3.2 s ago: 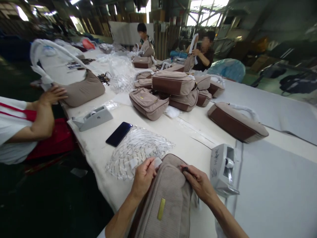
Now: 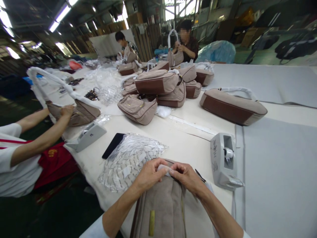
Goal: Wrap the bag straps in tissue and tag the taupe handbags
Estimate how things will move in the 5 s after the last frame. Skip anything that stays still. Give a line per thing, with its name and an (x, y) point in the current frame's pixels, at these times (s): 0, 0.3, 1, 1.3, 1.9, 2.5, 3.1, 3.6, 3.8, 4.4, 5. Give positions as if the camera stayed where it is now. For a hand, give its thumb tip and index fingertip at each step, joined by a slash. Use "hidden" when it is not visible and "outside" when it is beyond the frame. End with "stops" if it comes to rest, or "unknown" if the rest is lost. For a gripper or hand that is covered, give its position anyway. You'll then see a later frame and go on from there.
taupe handbag with wrapped strap: (160, 206) (159, 206) (160, 206) (161, 205) (160, 205) (169, 197) (168, 200) (162, 210) (161, 212) (160, 210) (163, 216)
small white tissue piece: (164, 169) (163, 170) (160, 172) (166, 175) (160, 178) (163, 179) (163, 179) (163, 183) (164, 182) (164, 180) (161, 184)
piece of clear tape: hidden hidden hidden hidden hidden hidden (238, 188) (218, 186) (171, 184) (166, 180) hidden
left hand: (167, 168)/(168, 171) (165, 168)/(165, 174) (163, 172)/(165, 173) (162, 177)/(166, 176) (162, 180)/(164, 175) (164, 180)/(163, 182) (164, 179)/(162, 180) (161, 183)/(163, 184) (161, 185)/(164, 184) (161, 186)/(164, 187) (161, 184)/(161, 186)
right hand: (169, 170)/(170, 175) (167, 171)/(167, 172) (166, 172)/(165, 175) (173, 169)/(167, 165) (165, 178)/(168, 182) (237, 169)/(232, 170) (240, 187)/(245, 195) (221, 187)/(222, 192) (173, 183)/(179, 191) (164, 182)/(167, 186) (166, 188)/(171, 180)

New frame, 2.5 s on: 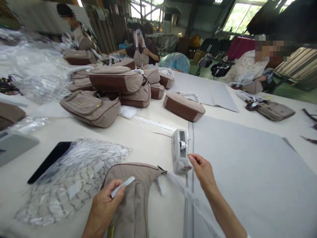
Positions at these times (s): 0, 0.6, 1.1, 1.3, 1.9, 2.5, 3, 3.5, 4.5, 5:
taupe handbag with wrapped strap: (129, 204) (127, 207) (129, 216) (131, 217) (132, 216) (130, 224) (126, 228) (126, 225) (126, 222) (126, 219)
small white tissue piece: (123, 186) (123, 186) (121, 191) (123, 189) (123, 187) (119, 192) (120, 189) (112, 193) (116, 191) (120, 186)
piece of clear tape: hidden (186, 172) (172, 176) (128, 189) (125, 186) hidden hidden hidden hidden hidden
left hand: (124, 187)/(123, 189) (124, 185)/(123, 187) (119, 192)/(121, 191) (119, 194)/(122, 191) (119, 195)/(122, 195) (119, 192)/(120, 195) (118, 191)/(116, 197) (116, 188)/(115, 191) (116, 189)/(116, 197) (122, 183)/(117, 191)
right hand: (185, 158)/(183, 159) (187, 171)/(191, 176) (173, 176)/(175, 180) (128, 187)/(136, 193) (123, 189)/(126, 193) (124, 196)/(131, 184) (122, 193)/(125, 183) (118, 194)/(115, 187) (128, 190)/(126, 180) (141, 204)/(141, 213)

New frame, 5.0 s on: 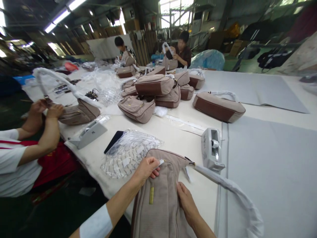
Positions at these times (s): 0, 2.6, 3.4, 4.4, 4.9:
taupe handbag with wrapped strap: (160, 196) (137, 91) stops
taupe handbag with wrapped strap: (218, 106) (218, 100) (186, 157) (177, 181) (177, 179)
right hand: (175, 181)/(174, 190) (231, 96)/(232, 100) (199, 133)/(193, 123) unknown

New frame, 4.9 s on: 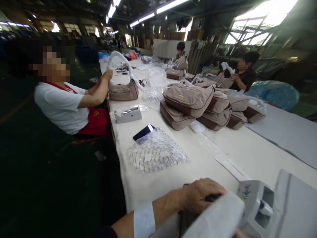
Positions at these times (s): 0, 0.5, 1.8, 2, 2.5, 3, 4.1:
taupe handbag with wrapped strap: (209, 221) (206, 216) (201, 226) (200, 225) (206, 227) (209, 231) outside
clear printed plastic bag of tissue pieces: (156, 152) (156, 149) (159, 147) (157, 146) (160, 147) (159, 155) (159, 155)

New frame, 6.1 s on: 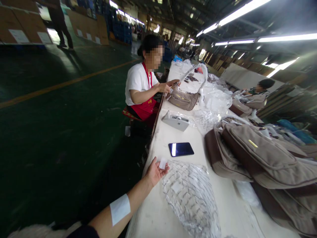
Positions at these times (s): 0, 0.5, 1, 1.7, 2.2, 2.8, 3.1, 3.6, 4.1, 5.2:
small white tissue piece: (162, 164) (163, 167) (182, 214) outside outside outside outside outside hidden outside
left hand: (158, 159)/(165, 163) (163, 164)/(163, 166) (185, 212)/(183, 210) outside outside outside outside outside outside outside

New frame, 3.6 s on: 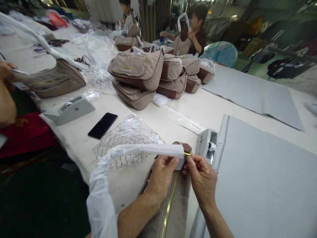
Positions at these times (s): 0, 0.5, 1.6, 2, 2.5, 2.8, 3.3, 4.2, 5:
taupe handbag with wrapped strap: (168, 198) (167, 201) (169, 198) (170, 197) (173, 197) (172, 190) (174, 190) (171, 197) (167, 192)
small white tissue piece: (180, 163) hidden (176, 158) (174, 160) (174, 159) (173, 158) (176, 159) (174, 163) (171, 161)
piece of clear tape: hidden hidden hidden hidden hidden hidden (219, 170) (183, 172) (175, 161)
left hand: (181, 156)/(182, 156) (179, 157)/(180, 156) (174, 160)/(179, 161) (173, 162)/(177, 157) (175, 159)/(177, 158) (174, 159)/(173, 159) (177, 160)/(175, 159) (175, 162)/(177, 162) (171, 161)/(175, 158)
right hand: (190, 158)/(189, 160) (189, 157)/(181, 154) (184, 156)/(183, 161) (184, 156)/(178, 153) (188, 154)/(182, 153) (236, 158)/(233, 159) (219, 168)/(224, 174) (185, 169)/(189, 177) (174, 161)/(181, 167)

